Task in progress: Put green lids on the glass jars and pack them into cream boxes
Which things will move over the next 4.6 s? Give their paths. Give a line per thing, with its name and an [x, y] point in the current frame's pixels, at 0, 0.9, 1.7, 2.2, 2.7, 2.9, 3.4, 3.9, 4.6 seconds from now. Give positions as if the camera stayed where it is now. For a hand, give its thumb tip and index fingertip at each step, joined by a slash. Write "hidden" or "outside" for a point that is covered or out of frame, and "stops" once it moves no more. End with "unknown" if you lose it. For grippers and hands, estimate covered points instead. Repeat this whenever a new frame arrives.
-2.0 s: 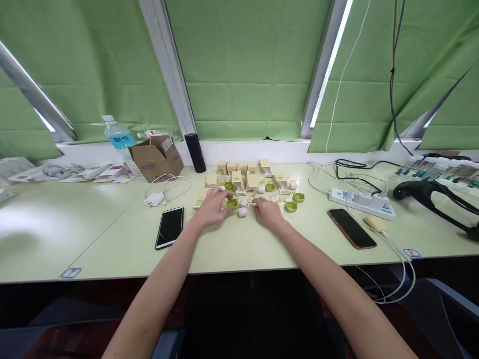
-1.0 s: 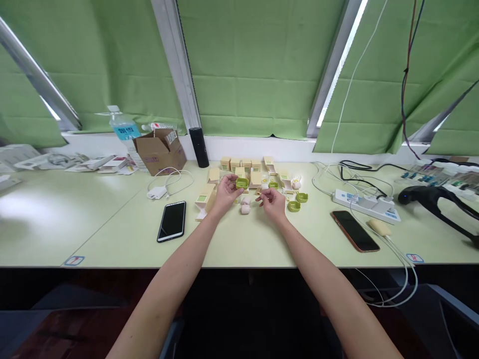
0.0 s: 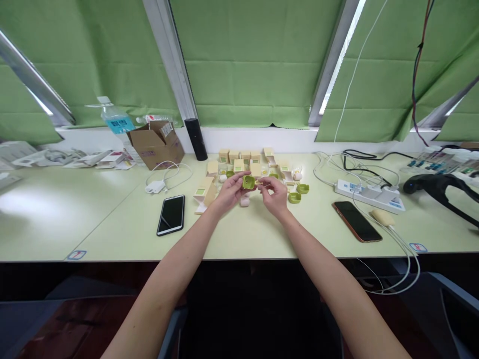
left hand: [246, 179]/[251, 174] [250, 183]/[255, 178] [254, 188]/[259, 180] [249, 181]/[252, 175] [253, 181]/[250, 183] [252, 182]/[248, 185] [251, 183]/[254, 179] [248, 182]/[254, 179] [248, 182]/[251, 182]
right hand: [259, 184]/[257, 183] [257, 187]/[251, 186] [257, 187]/[252, 189] [259, 187]/[255, 180] [254, 190]/[255, 177] [253, 191]/[252, 179] [253, 190]/[253, 175] [253, 190]/[249, 185] [253, 190]/[248, 187]

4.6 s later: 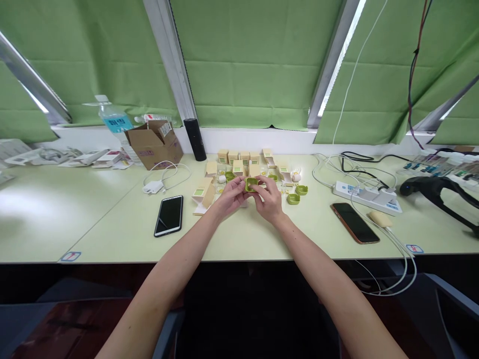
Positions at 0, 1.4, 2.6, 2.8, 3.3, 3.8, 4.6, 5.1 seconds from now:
green square plastic lid: [251, 183] [236, 173] [250, 184] stops
small round pinkish-white item: [243, 204] [253, 186] [257, 184] [257, 183] [255, 186] [250, 187] stops
left hand: [247, 183]/[250, 182] [231, 172]/[231, 169] [256, 190]/[251, 177] [255, 191]/[253, 174] [254, 191]/[253, 173] [255, 184]/[254, 187] stops
right hand: [252, 191]/[246, 188] [252, 188]/[254, 183] [254, 183]/[253, 182] [253, 183]/[253, 182] [252, 185]/[256, 182] [253, 191]/[249, 183] stops

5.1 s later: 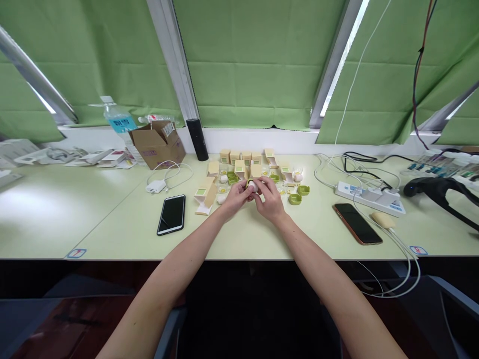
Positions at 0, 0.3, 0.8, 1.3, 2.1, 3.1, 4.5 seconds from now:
green square plastic lid: [249, 183] [252, 184] [243, 174] [242, 174] [241, 173] [254, 185] [256, 185]
small round pinkish-white item: [252, 185] [255, 186] [247, 176] [246, 177] [247, 176] hidden hidden
clear glass jar: hidden hidden hidden hidden [270, 176] [260, 186] [257, 184]
left hand: [256, 187]/[257, 187] [251, 186]/[257, 185] [244, 179]/[245, 172] [244, 180]/[245, 171] [244, 180]/[243, 170] [257, 192]/[258, 178] [257, 188]/[252, 182]
right hand: [254, 192]/[250, 179] [257, 190]/[252, 179] [281, 192]/[280, 184] [295, 208]/[298, 194] [269, 182]/[268, 177] [255, 194]/[262, 178] [257, 190]/[257, 180]

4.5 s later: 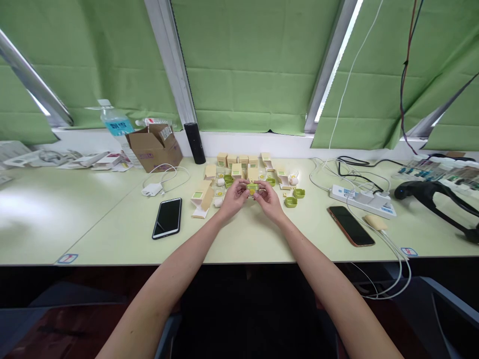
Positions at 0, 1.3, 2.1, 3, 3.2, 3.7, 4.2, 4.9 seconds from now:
green square plastic lid: [252, 188] [258, 198] [253, 199] stops
clear glass jar: [253, 187] [258, 200] hidden hidden hidden hidden hidden hidden
small cream cardboard box: [252, 175] [252, 175] [251, 175] [235, 170] [236, 171] [248, 178] [252, 175] [252, 176]
left hand: [254, 191]/[248, 186] [240, 188]/[244, 186] [240, 187]/[244, 187] [234, 173]/[232, 169] [233, 174]/[229, 171] [244, 182]/[248, 179] [251, 191]/[252, 180] [251, 188]/[250, 178]
right hand: [253, 193]/[254, 184] [264, 194]/[264, 191] [254, 183]/[253, 184] [260, 184]/[256, 186] [254, 192]/[251, 188] [253, 193]/[250, 183] [255, 190]/[254, 180] [255, 191]/[253, 179]

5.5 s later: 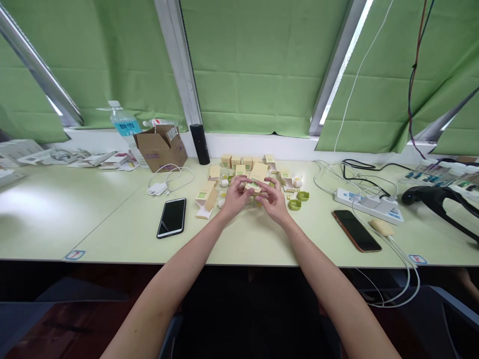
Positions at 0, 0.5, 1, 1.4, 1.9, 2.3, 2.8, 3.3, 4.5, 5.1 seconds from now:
green square plastic lid: [257, 201] [257, 201] [257, 201] [259, 200] [279, 180] [278, 181] [277, 181] [281, 179] [264, 190] [261, 193]
clear glass jar: hidden hidden hidden [259, 204] [273, 183] [273, 184] [272, 184] [274, 183] [262, 194] hidden
small cream cardboard box: [257, 177] [256, 177] [250, 174] [238, 177] [257, 194] [263, 202] stops
left hand: [255, 188]/[251, 184] [255, 192]/[253, 184] [251, 187]/[240, 170] [245, 185]/[233, 169] [257, 204]/[256, 183] [260, 212]/[257, 180] [260, 208]/[255, 181] [263, 208]/[256, 184] [256, 202]/[257, 191] [256, 203]/[258, 188]
right hand: [255, 196]/[254, 183] [256, 193]/[255, 183] [257, 194]/[252, 187] [262, 207]/[257, 189] [275, 184]/[277, 176] [275, 186]/[278, 177] [275, 187]/[277, 178] [278, 183]/[282, 174] [265, 199]/[262, 188] [265, 191]/[261, 193]

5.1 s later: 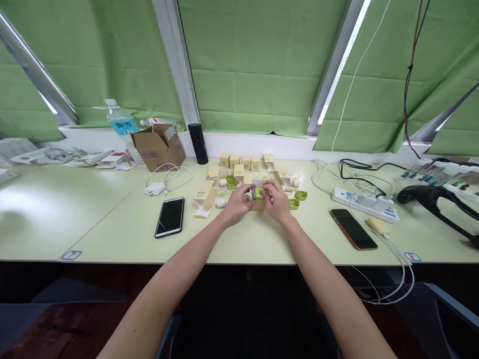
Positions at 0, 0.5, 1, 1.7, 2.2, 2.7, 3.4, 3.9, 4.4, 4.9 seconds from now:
left hand: [254, 202]/[256, 187] [255, 202]/[257, 187] [255, 203]/[256, 187] [255, 195]/[256, 186] [253, 197]/[256, 192] [252, 197]/[254, 194] [251, 198]/[254, 199] [248, 198]/[255, 195] [244, 201]/[252, 193] [247, 199]/[254, 190]
right hand: [264, 191]/[260, 192] [260, 193]/[259, 195] [268, 188]/[267, 184] [263, 194]/[266, 183] [265, 197]/[263, 191] [263, 196]/[264, 197] [264, 196]/[264, 202] [265, 192]/[263, 204] [277, 184]/[272, 192] [267, 190]/[267, 198]

